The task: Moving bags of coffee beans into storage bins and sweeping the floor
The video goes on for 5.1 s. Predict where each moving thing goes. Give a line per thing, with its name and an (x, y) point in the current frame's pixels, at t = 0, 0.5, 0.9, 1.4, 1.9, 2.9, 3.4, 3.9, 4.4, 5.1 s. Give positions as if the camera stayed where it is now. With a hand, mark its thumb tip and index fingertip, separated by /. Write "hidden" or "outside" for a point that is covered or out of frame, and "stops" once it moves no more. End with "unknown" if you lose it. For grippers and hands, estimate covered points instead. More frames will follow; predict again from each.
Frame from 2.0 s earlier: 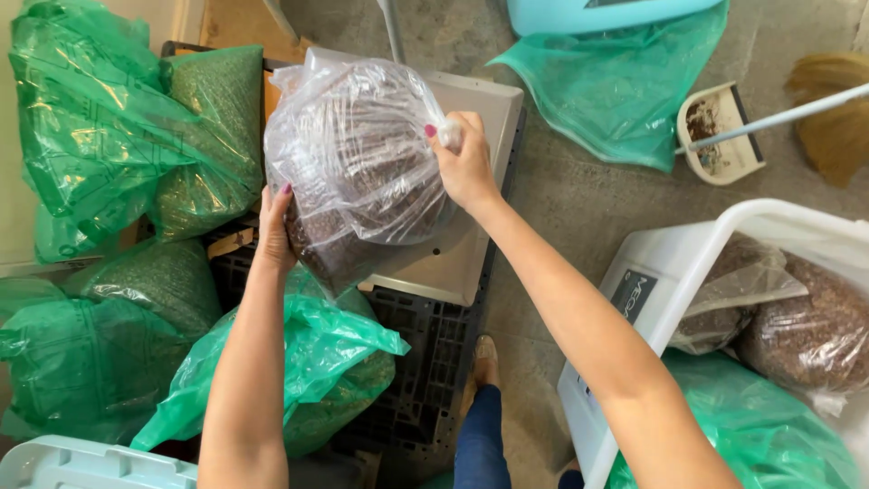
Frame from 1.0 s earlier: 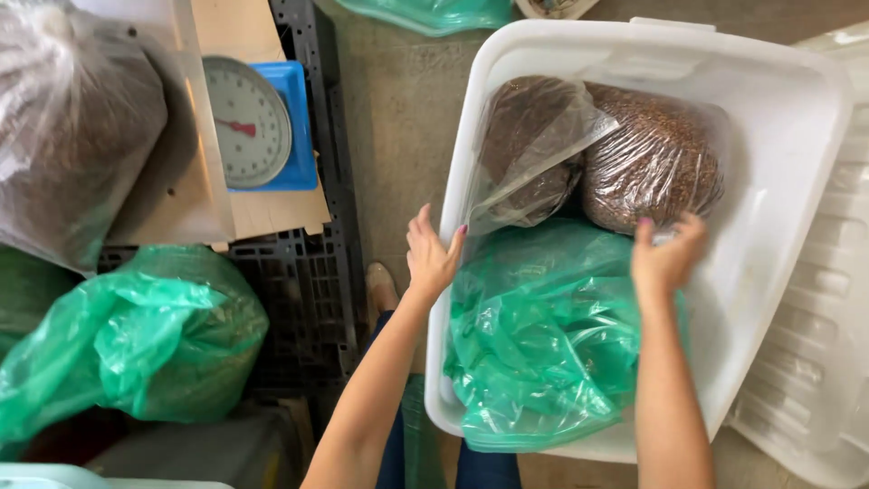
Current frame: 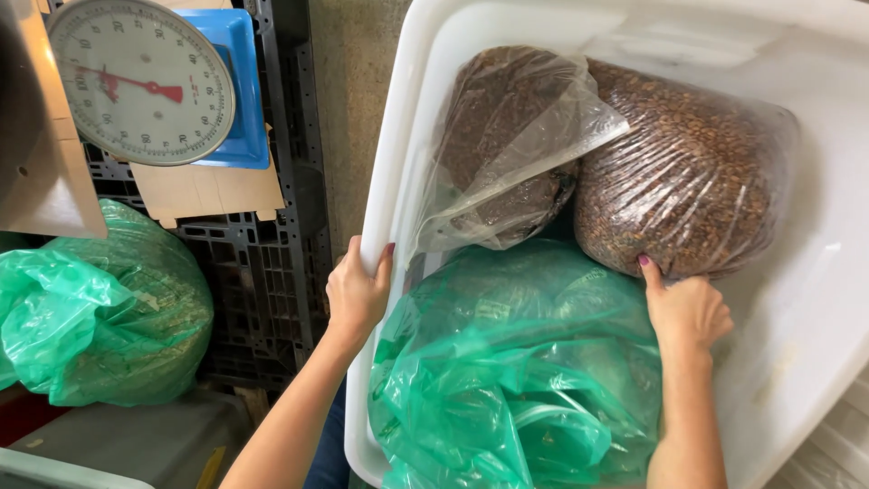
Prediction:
clear knotted bag of brown coffee beans: (683, 174) (682, 173) (685, 170) (622, 404) outside outside outside outside stops
left hand: (389, 248)/(370, 256) (386, 248)/(369, 257) (391, 242)/(372, 246) (383, 254)/(358, 229) outside outside outside (197, 268)/(199, 263) (387, 279)/(358, 247) (385, 275)/(358, 245)
right hand: (644, 259)/(689, 295) (652, 255)/(687, 296) (711, 242)/(735, 274) outside unknown

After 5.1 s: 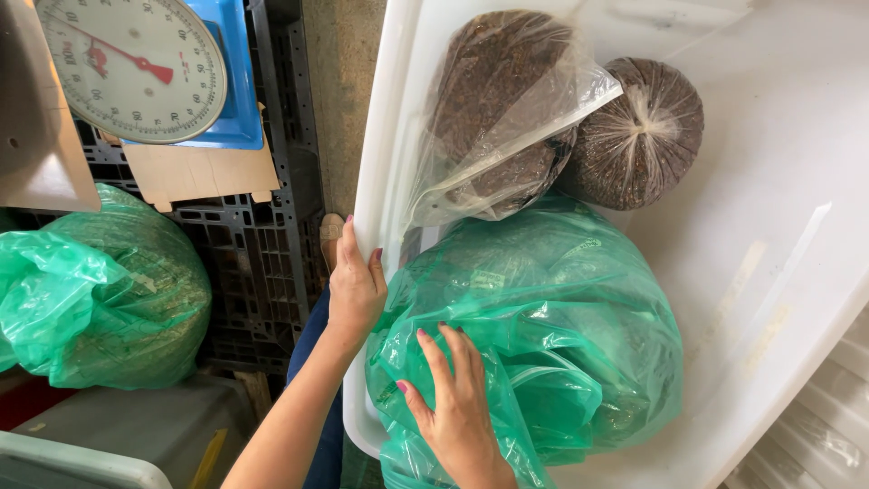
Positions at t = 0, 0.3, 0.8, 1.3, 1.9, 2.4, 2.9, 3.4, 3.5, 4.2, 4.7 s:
left hand: (375, 251)/(347, 220) (376, 253)/(349, 221) (378, 251)/(352, 219) (382, 252)/(357, 218) (391, 255)/(374, 214) outside (109, 259)/(124, 257) (173, 341)/(182, 331) (178, 342)/(187, 334) (229, 372)/(239, 363) (206, 355)/(218, 354)
right hand: (401, 379)/(419, 334) (399, 380)/(418, 334) (381, 374)/(408, 324) (360, 348)/(389, 314) (250, 341)/(273, 305) outside outside (121, 406)/(140, 370) (147, 421)/(165, 385) outside outside/(78, 483)

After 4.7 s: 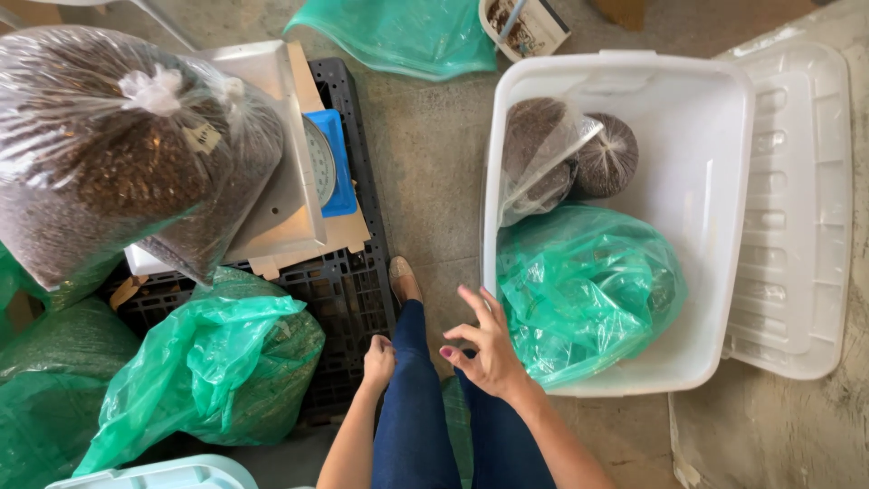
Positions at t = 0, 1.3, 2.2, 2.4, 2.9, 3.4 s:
white long-handled dustpan: (524, 26) (524, 26) outside outside outside outside
left hand: (386, 345)/(392, 345) (360, 241)/(365, 244) outside outside outside outside
right hand: (438, 351)/(449, 339) (487, 71)/(503, 50) outside outside outside outside

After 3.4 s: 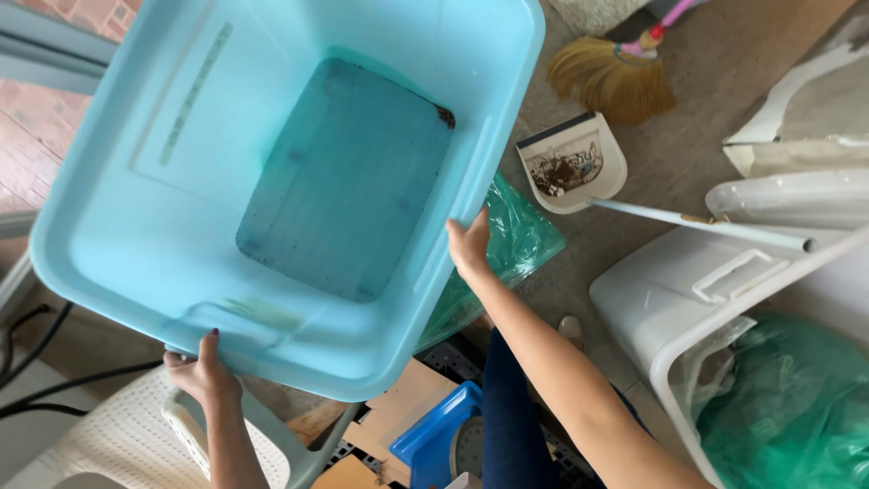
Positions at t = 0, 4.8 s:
light blue storage bin: (306, 183) (440, 206)
right hand: (452, 221)/(480, 204) (425, 278)/(432, 281)

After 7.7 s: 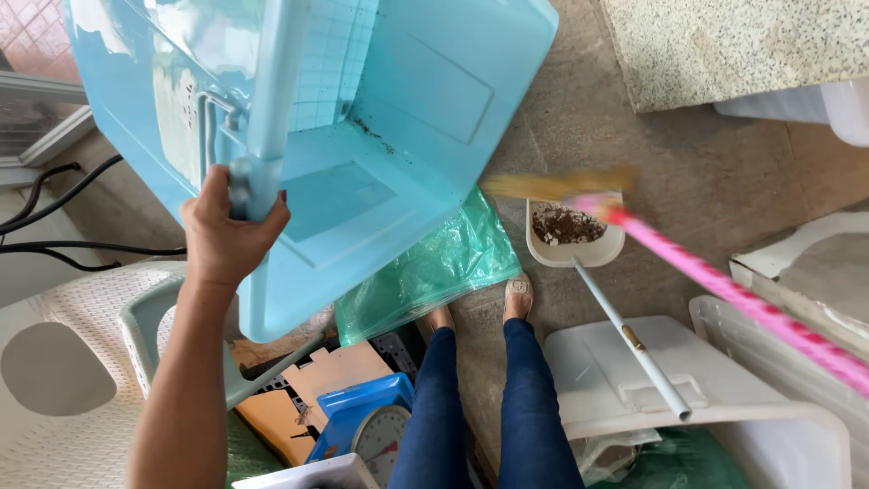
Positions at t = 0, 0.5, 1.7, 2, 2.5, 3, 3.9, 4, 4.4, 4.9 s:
light blue storage bin: (306, 129) (269, 140) (228, 136) (269, 121) (283, 109) (309, 88) (293, 68) (291, 73) (288, 64) (270, 72)
straw broom with pink handle: (595, 204) (376, 210) (569, 129) (397, 137) (504, 106) (361, 95) (342, 85) (341, 147) (356, 55) (527, 88)
left hand: (279, 194)/(240, 203) (281, 213)/(243, 203) (354, 94)/(313, 113) (351, 114)/(319, 126) (343, 154)/(320, 178) (332, 164)/(313, 181) (338, 146)/(318, 169) (341, 149)/(324, 167) stops
right hand: (793, 362)/(768, 296) (417, 254)/(414, 235) (737, 280)/(730, 240) (518, 228)/(510, 221) (633, 242)/(622, 202) (451, 156)/(444, 157) (478, 167)/(464, 154) (485, 165)/(472, 161) (479, 171)/(473, 163) (687, 230)/(679, 186)

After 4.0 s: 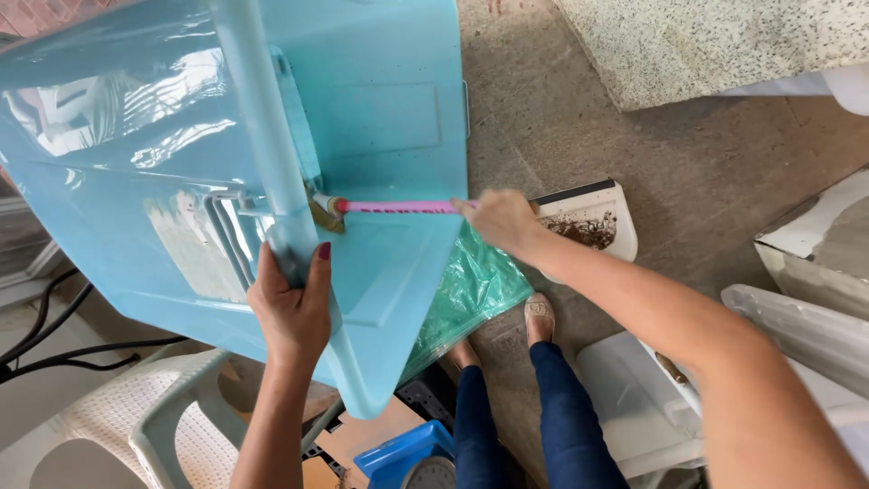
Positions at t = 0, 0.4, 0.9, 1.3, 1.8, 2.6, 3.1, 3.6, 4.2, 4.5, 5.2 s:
light blue storage bin: (251, 190) (246, 182) (228, 195) (235, 196) (220, 197) (282, 197) (276, 226) (338, 246) (372, 281) (378, 282) (295, 245)
straw broom with pink handle: (330, 208) (328, 116) (505, 114) (333, 158) (558, 127) (733, 222) (699, 162) stops
left hand: (318, 252)/(304, 274) (317, 247)/(304, 271) (323, 249)/(300, 278) (314, 241)/(292, 263) (313, 231)/(287, 260) (296, 239)/(266, 280) (84, 197)/(28, 252) (148, 244)/(76, 289) (198, 299)/(152, 314) (197, 313)/(139, 285) (99, 357)/(44, 316)
right hand: (477, 211)/(462, 208) (472, 219)/(464, 210) (706, 247)/(687, 201) (493, 216)/(473, 196) (812, 304)/(794, 252) outside outside outside outside outside (469, 353)/(484, 355)

